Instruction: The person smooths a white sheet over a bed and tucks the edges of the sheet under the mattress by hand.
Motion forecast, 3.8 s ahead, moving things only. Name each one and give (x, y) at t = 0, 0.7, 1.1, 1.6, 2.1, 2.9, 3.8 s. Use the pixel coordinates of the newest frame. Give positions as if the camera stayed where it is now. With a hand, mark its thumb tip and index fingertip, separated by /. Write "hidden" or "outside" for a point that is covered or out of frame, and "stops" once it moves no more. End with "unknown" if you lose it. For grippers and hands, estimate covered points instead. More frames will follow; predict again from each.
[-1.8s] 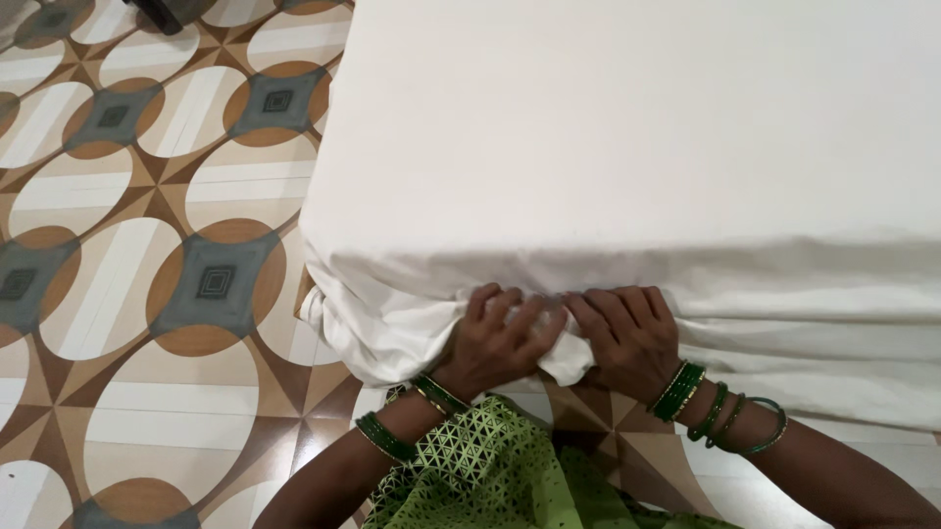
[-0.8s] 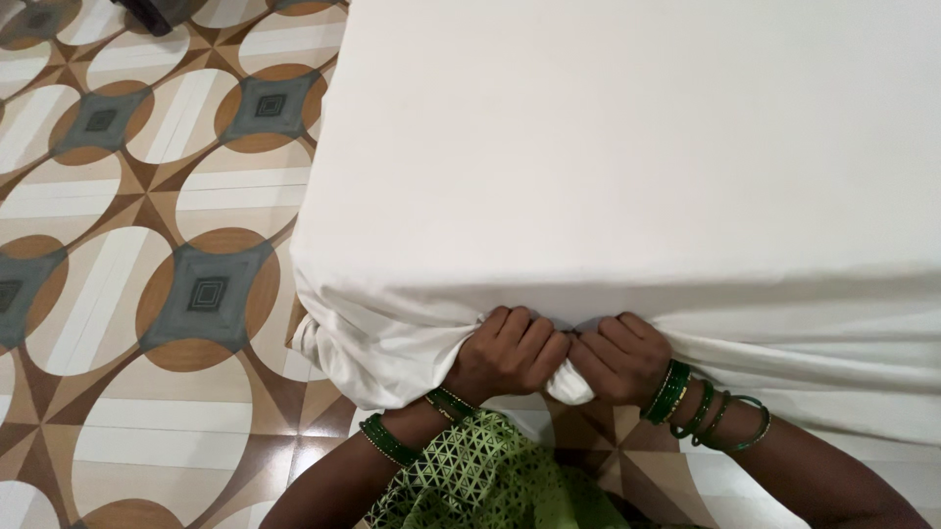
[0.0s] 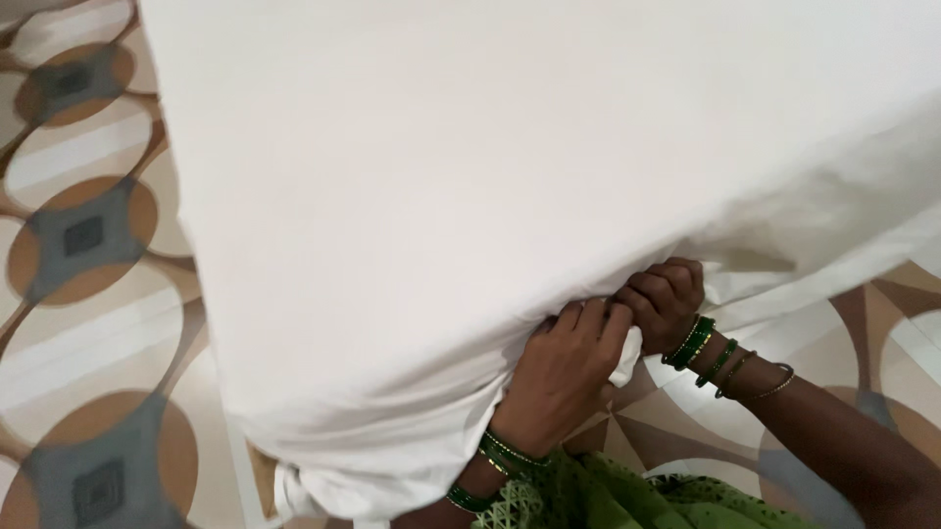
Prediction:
white bed sheet: (493, 198) (465, 172) (577, 164) (672, 157) (686, 163) (632, 164) (596, 176)
left hand: (604, 368)/(616, 323) (591, 386)/(604, 329) (562, 385)/(583, 333) (735, 328)/(754, 272) (726, 305)/(758, 254) (715, 278)/(718, 283) (699, 279)/(700, 279)
right hand: (610, 303)/(624, 290) (602, 320)/(614, 303) (691, 312)/(687, 282) (720, 329)/(726, 302) (773, 272)/(768, 257) (754, 270)/(754, 257) (739, 272)/(759, 266)

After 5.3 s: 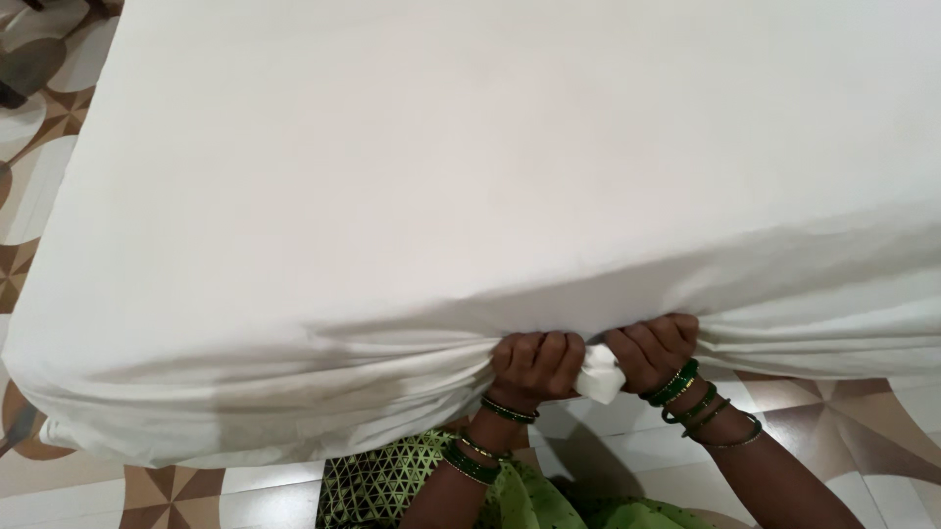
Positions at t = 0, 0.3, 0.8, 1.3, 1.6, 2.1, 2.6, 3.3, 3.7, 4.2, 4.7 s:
white bed sheet: (478, 213) (459, 219) (484, 227) (486, 230) (477, 227) (489, 228) (480, 231) (467, 226) (481, 227) (472, 230) (457, 231)
left hand: (570, 342)/(567, 336) (573, 343)/(566, 337) (541, 371)/(530, 357) (523, 363)/(509, 353) (516, 362)/(518, 363) (513, 358)/(516, 352) (513, 359)/(511, 343) (497, 340)/(493, 344) (539, 351)/(525, 326) (544, 336)/(544, 338) (547, 339)/(540, 360)
right hand: (601, 340)/(611, 332) (598, 340)/(611, 332) (566, 370)/(583, 336) (554, 363)/(546, 343) (557, 380)/(556, 352) (562, 359)/(550, 345) (600, 334)/(596, 324) (586, 334)/(599, 333) (562, 342)/(578, 323) (569, 336)/(572, 323) (565, 360)/(577, 340)

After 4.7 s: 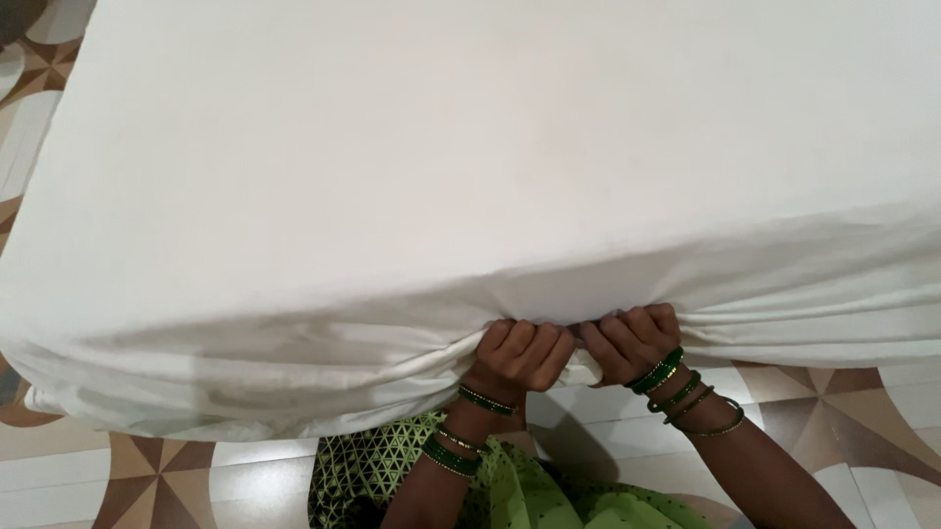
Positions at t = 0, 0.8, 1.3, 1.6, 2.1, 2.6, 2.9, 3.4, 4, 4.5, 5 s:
white bed sheet: (473, 206) (530, 212) (541, 212) (531, 205) (431, 189) (409, 187) (425, 206) (478, 206) (478, 235) (435, 214) (438, 214)
left hand: (559, 318)/(550, 339) (556, 324)/(560, 303) (576, 316)/(559, 318) (579, 322)/(561, 314) (550, 361)/(545, 353) (533, 378)/(530, 379) (477, 375)/(474, 371) (406, 388)/(380, 346) (532, 350)/(531, 328) (520, 323)/(507, 326) (534, 318)/(511, 333)
right hand: (574, 341)/(587, 322) (586, 334)/(603, 291) (591, 333)/(613, 310) (593, 323)/(613, 300) (547, 357)/(576, 310) (550, 353)/(561, 321) (524, 371)/(526, 341) (562, 369)/(550, 353) (542, 398)/(545, 359) (572, 346)/(576, 317) (554, 354)/(581, 316)

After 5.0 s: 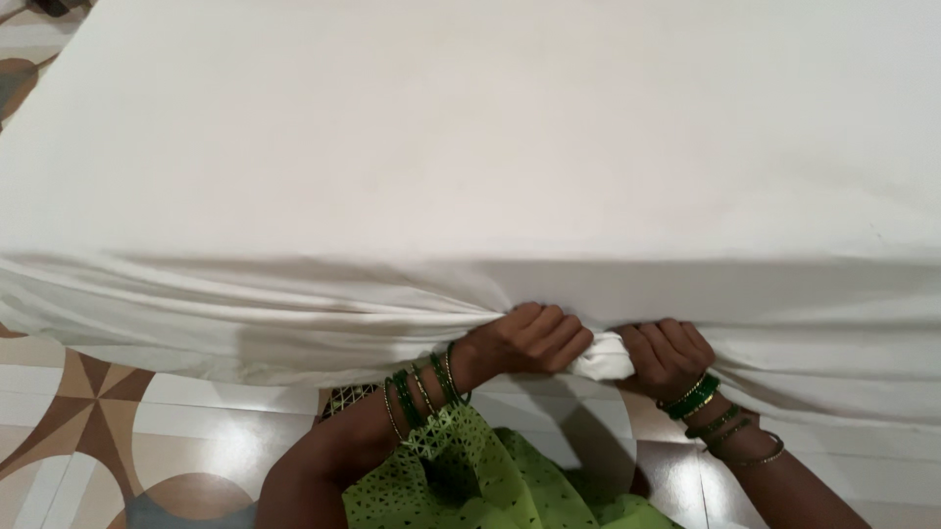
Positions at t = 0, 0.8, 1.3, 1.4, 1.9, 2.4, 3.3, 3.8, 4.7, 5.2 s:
white bed sheet: (493, 203) (487, 190) (459, 204) (455, 208) (473, 206) (490, 203) (487, 202) (483, 203) (489, 193) (516, 199)
left hand: (578, 320)/(552, 332) (592, 319)/(566, 332) (588, 326)/(563, 340) (589, 328)/(562, 340) (600, 329)/(598, 324) (606, 325)/(579, 338) (583, 337)/(576, 320) (576, 317)/(583, 300) (579, 313)/(556, 314) (621, 330)/(652, 313)
right hand: (590, 362)/(624, 327) (591, 354)/(613, 319) (603, 339)/(605, 318) (595, 343)/(602, 316) (614, 364)/(645, 325) (611, 349)/(633, 328) (628, 334)/(657, 305) (605, 348)/(644, 297) (614, 341)/(631, 316) (657, 331)/(700, 276)

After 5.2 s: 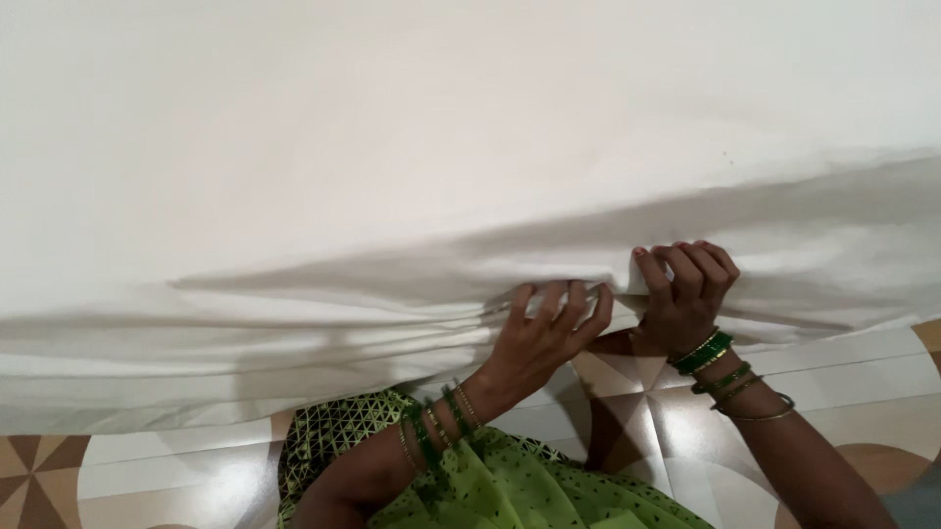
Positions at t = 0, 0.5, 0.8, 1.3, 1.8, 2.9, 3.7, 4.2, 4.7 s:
white bed sheet: (456, 194) (471, 205) (477, 209) (435, 162) (426, 104) (464, 159) (444, 203) (431, 197) (435, 193)
left hand: (573, 310)/(599, 290) (597, 310)/(615, 286) (623, 308)/(618, 292) (600, 283)/(585, 285) (548, 307)/(537, 302) (489, 321)/(461, 292) (541, 326)/(538, 318) (561, 321)/(545, 323) (568, 327)/(566, 318)
right hand: (606, 307)/(639, 249) (605, 324)/(632, 284) (621, 306)/(639, 290) (606, 282)/(627, 276) (570, 310)/(583, 296) (551, 337)/(581, 301) (587, 322)/(581, 305) (603, 328)/(602, 306) (604, 314)/(596, 304)

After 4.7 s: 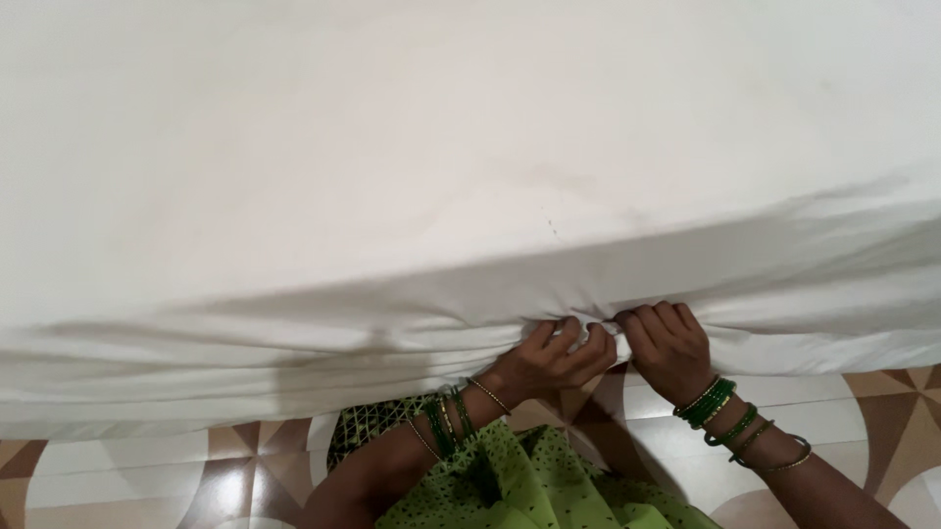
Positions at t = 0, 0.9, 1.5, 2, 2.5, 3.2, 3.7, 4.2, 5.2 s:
white bed sheet: (463, 203) (483, 212) (490, 217) (481, 224) (490, 215) (490, 208) (483, 214) (417, 184) (426, 143)
left hand: (599, 341)/(598, 332) (595, 331)/(583, 340) (602, 335)/(585, 340) (608, 343)/(600, 337) (608, 354)/(614, 342) (616, 343)/(620, 331) (617, 344)/(637, 330) (630, 350)/(618, 315) (552, 326)/(558, 307)
right hand: (636, 329)/(628, 318) (653, 344)/(644, 327) (659, 321)/(658, 314) (654, 325)/(658, 327) (658, 338)/(645, 326) (652, 339)/(645, 328) (652, 329)/(667, 316) (653, 330)/(665, 309) (624, 344)/(621, 326)

